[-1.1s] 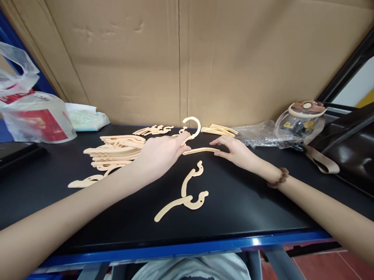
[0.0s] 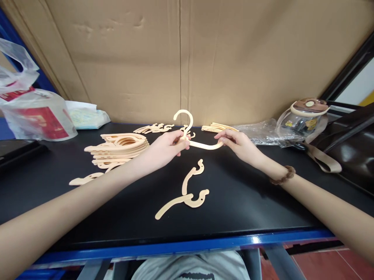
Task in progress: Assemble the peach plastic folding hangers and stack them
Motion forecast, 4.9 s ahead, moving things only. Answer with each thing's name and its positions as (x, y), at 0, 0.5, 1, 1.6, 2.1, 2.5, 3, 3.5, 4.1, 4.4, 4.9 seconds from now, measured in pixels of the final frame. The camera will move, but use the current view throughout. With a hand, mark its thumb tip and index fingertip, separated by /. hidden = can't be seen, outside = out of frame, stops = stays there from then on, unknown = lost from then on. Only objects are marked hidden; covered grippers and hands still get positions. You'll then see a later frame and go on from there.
peach hanger hook with one arm: (187, 131) (191, 134) (191, 134) (188, 137) (187, 136) (187, 139) (182, 135) (188, 131) (188, 132) (197, 141) (203, 143)
peach curved hanger arm: (206, 146) (206, 153) (207, 149) (205, 149) (220, 145) (217, 152) (208, 150) (210, 141) (209, 147) (209, 151) (211, 153)
left hand: (190, 141)/(190, 148) (195, 146)/(191, 155) (195, 141)/(194, 153) (192, 141)/(192, 153) (189, 139)/(196, 145) (189, 140)/(196, 145) (185, 137)/(193, 141) (192, 137)/(198, 143) (192, 140)/(197, 141) (201, 145)/(206, 148) (203, 152)/(207, 153)
right hand: (221, 138)/(216, 140) (206, 161)/(206, 160) (210, 154)/(206, 154) (209, 155)/(212, 161) (215, 149)/(215, 156) (213, 160)/(207, 156) (211, 151)/(199, 147) (212, 145)/(211, 150) (211, 151)/(206, 147) (211, 155)/(205, 150) (211, 158)/(207, 154)

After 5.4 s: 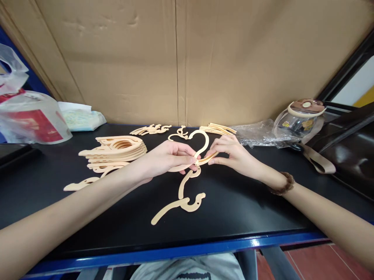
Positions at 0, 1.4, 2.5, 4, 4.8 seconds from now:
peach hanger hook with one arm: (200, 151) (194, 134) (219, 131) (241, 140) (236, 143)
peach curved hanger arm: (209, 158) (205, 152) (258, 146) hidden hidden
peach notched hanger end piece: (186, 178) (186, 178) (186, 178) (184, 147) (183, 156)
left hand: (201, 160)/(201, 163) (195, 151)/(198, 139) (194, 155)/(195, 156) (185, 147)/(182, 159) (197, 160)/(177, 164)
right hand: (208, 164)/(205, 159) (205, 154)/(211, 160) (206, 155)/(200, 142) (207, 152)/(222, 158) (204, 162)/(213, 164)

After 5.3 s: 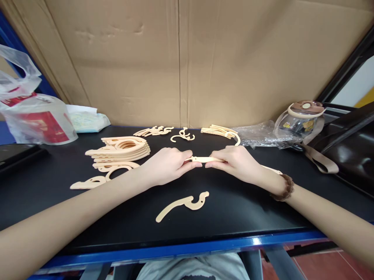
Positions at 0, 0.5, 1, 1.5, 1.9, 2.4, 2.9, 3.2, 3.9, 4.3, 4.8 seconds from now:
peach hanger hook with one arm: (236, 144) (212, 161) (227, 147) (234, 148) (236, 147) (232, 150) (230, 151) (226, 153) (212, 154) stops
peach curved hanger arm: (270, 170) (265, 153) (246, 147) (258, 164) (259, 167) (263, 169) (267, 173) (271, 174) hidden hidden hidden
peach notched hanger end piece: (188, 159) (191, 163) (187, 158) (188, 157) (188, 158) (190, 163) (189, 162) (188, 163) (181, 148) (185, 152) (182, 156)
left hand: (199, 163)/(182, 167) (197, 165)/(183, 166) (198, 162)/(181, 165) (198, 163)/(182, 165) (197, 163)/(182, 166) (195, 165)/(184, 168) (196, 165)/(182, 166) (196, 166)/(181, 167) (183, 151)/(185, 153) (180, 154)/(190, 163) (195, 167)/(205, 160)
right hand: (207, 165)/(217, 167) (207, 164)/(213, 168) (205, 165)/(214, 168) (204, 166)/(213, 168) (204, 167)/(210, 167) (203, 168)/(212, 170) (203, 168)/(212, 172) (203, 169)/(213, 172) (214, 157)/(216, 156) (213, 162)/(217, 156) (208, 167)/(206, 145)

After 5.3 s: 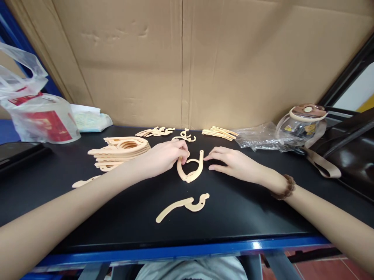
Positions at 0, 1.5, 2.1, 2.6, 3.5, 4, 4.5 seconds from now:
peach hanger hook with one arm: (189, 171) (181, 171) (179, 170) (176, 169) (171, 161) (177, 159) (177, 157)
peach curved hanger arm: (199, 166) (191, 175) (191, 179) (190, 179) (196, 172) (198, 174) (199, 171)
peach notched hanger end piece: (180, 161) hidden hidden hidden (170, 155) (172, 149) (172, 146)
peach notched hanger end piece: (184, 202) (184, 202) (184, 202) (199, 207) (224, 173) (228, 167) (227, 169)
left hand: (178, 157)/(183, 166) (182, 157)/(178, 161) (174, 155)/(183, 152) (172, 156)/(182, 156) (209, 182)/(211, 177) (201, 181)/(210, 177) (212, 177)/(211, 175)
right hand: (210, 168)/(202, 162) (204, 177)/(200, 170) (204, 184)/(204, 180) (209, 187)/(205, 190) (231, 177)/(223, 177) (224, 161)/(233, 171) (218, 167)/(232, 174)

